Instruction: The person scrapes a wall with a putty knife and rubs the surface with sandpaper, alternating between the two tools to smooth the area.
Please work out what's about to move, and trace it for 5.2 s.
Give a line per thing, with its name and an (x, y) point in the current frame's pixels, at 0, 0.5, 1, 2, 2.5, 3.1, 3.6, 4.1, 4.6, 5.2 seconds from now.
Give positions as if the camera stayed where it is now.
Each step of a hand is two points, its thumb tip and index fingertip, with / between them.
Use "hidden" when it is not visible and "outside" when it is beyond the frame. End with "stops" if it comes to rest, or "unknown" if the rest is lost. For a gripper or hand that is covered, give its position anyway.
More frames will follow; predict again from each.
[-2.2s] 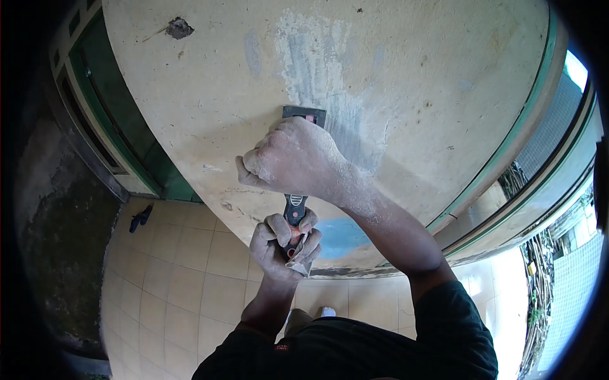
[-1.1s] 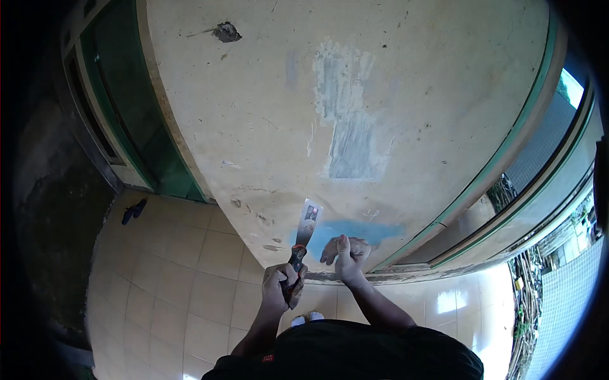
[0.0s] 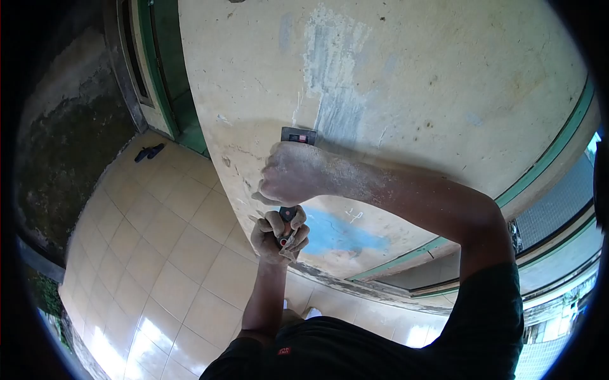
putty knife with black and orange handle: (291, 195) (294, 185) (295, 196) (293, 201) (289, 187) (281, 188) (278, 191) (286, 177) (286, 184) (275, 235)
folded piece of sandpaper: (288, 254) (286, 239) (288, 244) (283, 250) (279, 232) (269, 230) (265, 230) (271, 221) (268, 233) (259, 274)
left hand: (269, 216)/(276, 236) (276, 203)/(276, 224) (274, 207)/(277, 230) (274, 212)/(278, 232) (270, 198)/(269, 218) (258, 196)/(261, 215) (257, 196)/(259, 217) (264, 188)/(263, 207) (263, 197)/(262, 215) (252, 243)/(256, 259)
right hand: (265, 196)/(288, 184) (266, 176)/(291, 170) (285, 189)/(294, 184) (279, 183)/(291, 180) (276, 168)/(285, 167) (274, 165)/(281, 165) (274, 163)/(275, 160) (274, 153)/(277, 150) (271, 155)/(277, 151) (257, 222)/(269, 223)

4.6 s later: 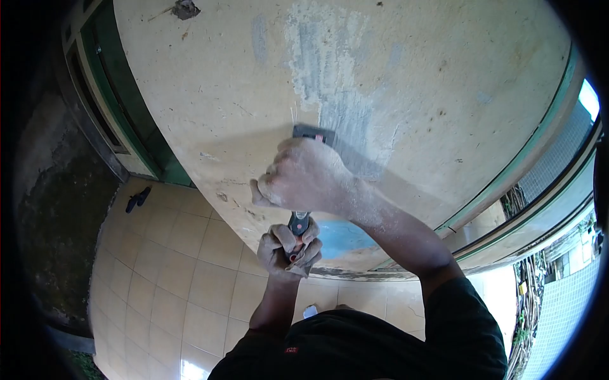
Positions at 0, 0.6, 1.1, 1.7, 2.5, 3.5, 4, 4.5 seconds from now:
putty knife with black and orange handle: (301, 213) (299, 261) (292, 236) (292, 234) (291, 226) (289, 227) (294, 230) (293, 223)
folded piece of sandpaper: (299, 270) (295, 304) (291, 275) (290, 271) (293, 266) (288, 270) (294, 269) (292, 262)
left hand: (280, 233)/(285, 253) (278, 276)/(287, 290) (267, 249)/(283, 264) (264, 245)/(282, 261) (267, 242)/(282, 257) (272, 241)/(277, 258) (275, 241)/(285, 259) (271, 235)/(281, 251)
right hand: (274, 185)/(280, 179) (276, 255)/(289, 251) (265, 213)/(281, 214) (273, 212)/(274, 209) (268, 204)/(273, 199) (269, 207)/(268, 201) (267, 202)/(275, 199) (262, 194)/(277, 198)

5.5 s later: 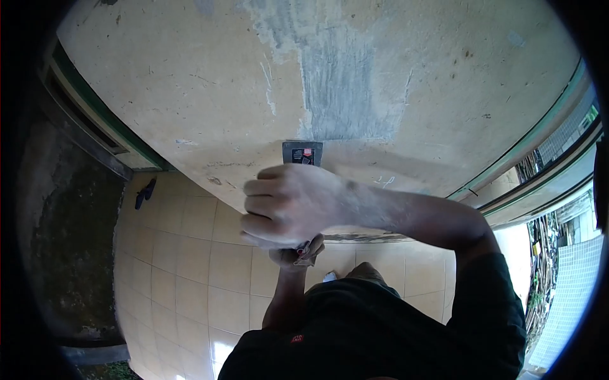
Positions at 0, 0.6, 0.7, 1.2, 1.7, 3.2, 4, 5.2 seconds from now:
putty knife with black and orange handle: (302, 190) (300, 190) (300, 198) (297, 201) (297, 205) (284, 191) (287, 175) (280, 200)
folded piece of sandpaper: (305, 259) (305, 253) (305, 248) (300, 248) (304, 249) (282, 258) (282, 262) (280, 247)
left hand: (281, 235)/(302, 233) (283, 226)/(291, 244) (284, 224)/(292, 240) (273, 223)/(284, 240) (281, 222)/(288, 240) (269, 233)/(282, 230) (261, 222)/(282, 233) (269, 224)/(273, 226)
right hand: (244, 234)/(272, 216) (254, 194)/(266, 185) (250, 196)/(259, 185) (257, 193)/(262, 184) (259, 195)/(264, 185) (298, 174)/(272, 168) (223, 222)/(245, 213) (248, 181)/(252, 172)

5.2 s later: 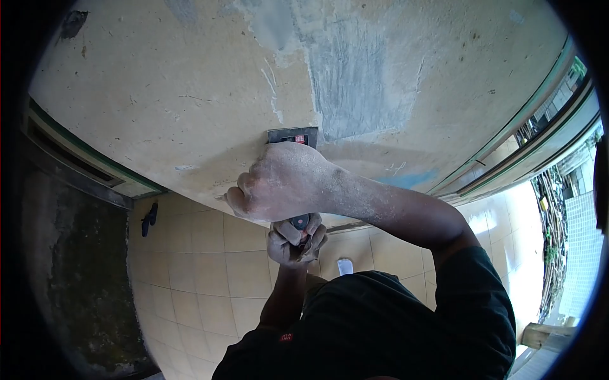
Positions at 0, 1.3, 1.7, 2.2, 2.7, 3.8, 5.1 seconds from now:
putty knife with black and orange handle: (299, 209) (292, 206) (294, 209) (299, 215) (299, 205) (298, 209) (283, 205)
folded piece of sandpaper: (307, 256) (304, 252) (307, 257) (310, 270) (306, 250) (304, 269) (296, 262)
left hand: (292, 235)/(296, 237) (282, 228)/(291, 235) (286, 240)/(296, 235) (293, 247)/(297, 249) (286, 225)/(290, 237) (281, 237)/(296, 239) (271, 229)/(288, 233)
right hand: (261, 195)/(264, 186) (240, 187)/(255, 180) (240, 191)/(257, 186) (251, 202)/(268, 196) (247, 192)/(261, 182) (255, 213)/(274, 207) (234, 210)/(255, 196)

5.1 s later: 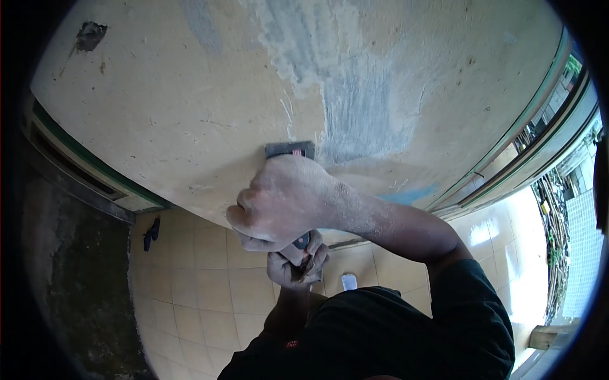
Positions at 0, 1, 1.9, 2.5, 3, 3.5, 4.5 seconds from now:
putty knife with black and orange handle: (298, 223) (307, 226) (308, 231) (308, 232) (305, 227) (290, 212) (386, 238)
folded piece of sandpaper: (310, 275) (321, 271) (322, 286) (323, 283) (323, 283) (308, 271) hidden
left hand: (286, 245)/(302, 249) (290, 240)/(312, 240) (292, 253)/(312, 248) (301, 255)/(308, 263) (294, 246)/(305, 260) (278, 244)/(283, 258) (373, 286)/(377, 258)
right hand: (252, 228)/(273, 216) (263, 232)/(275, 214) (265, 230)/(281, 219) (253, 229)/(271, 216) (247, 219)/(265, 204) (221, 211)/(249, 193) (369, 272)/(359, 236)

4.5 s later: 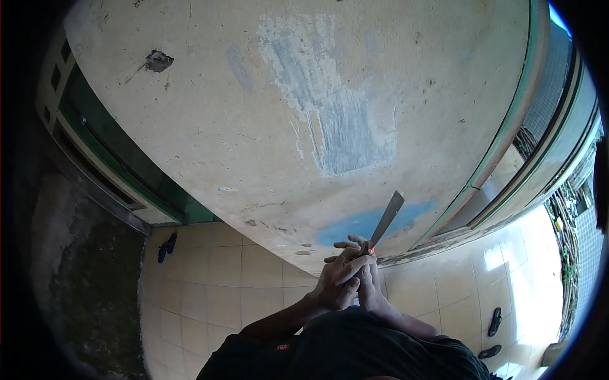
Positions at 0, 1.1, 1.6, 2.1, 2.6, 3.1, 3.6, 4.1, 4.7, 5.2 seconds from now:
putty knife with black and orange handle: (377, 237) (342, 212) (341, 217) (341, 211) (341, 205) (344, 215) (344, 206) (343, 200) (348, 206) (353, 196)
left hand: (365, 280)/(369, 254) (364, 252)/(380, 242) (377, 214)/(391, 203) (372, 211)/(383, 195) (376, 208)/(387, 192) (375, 212)/(384, 205) (374, 204)/(385, 194) (377, 196)/(384, 187) (385, 202)/(390, 190) (389, 191)/(402, 176)
right hand: (361, 266)/(355, 237) (355, 243)/(347, 244) (345, 236)/(335, 230) (341, 231)/(333, 220) (343, 231)/(334, 222) (345, 239)/(339, 224) (346, 230)/(336, 222) (346, 228)/(338, 215) (351, 231)/(343, 224) (356, 224)/(350, 226)

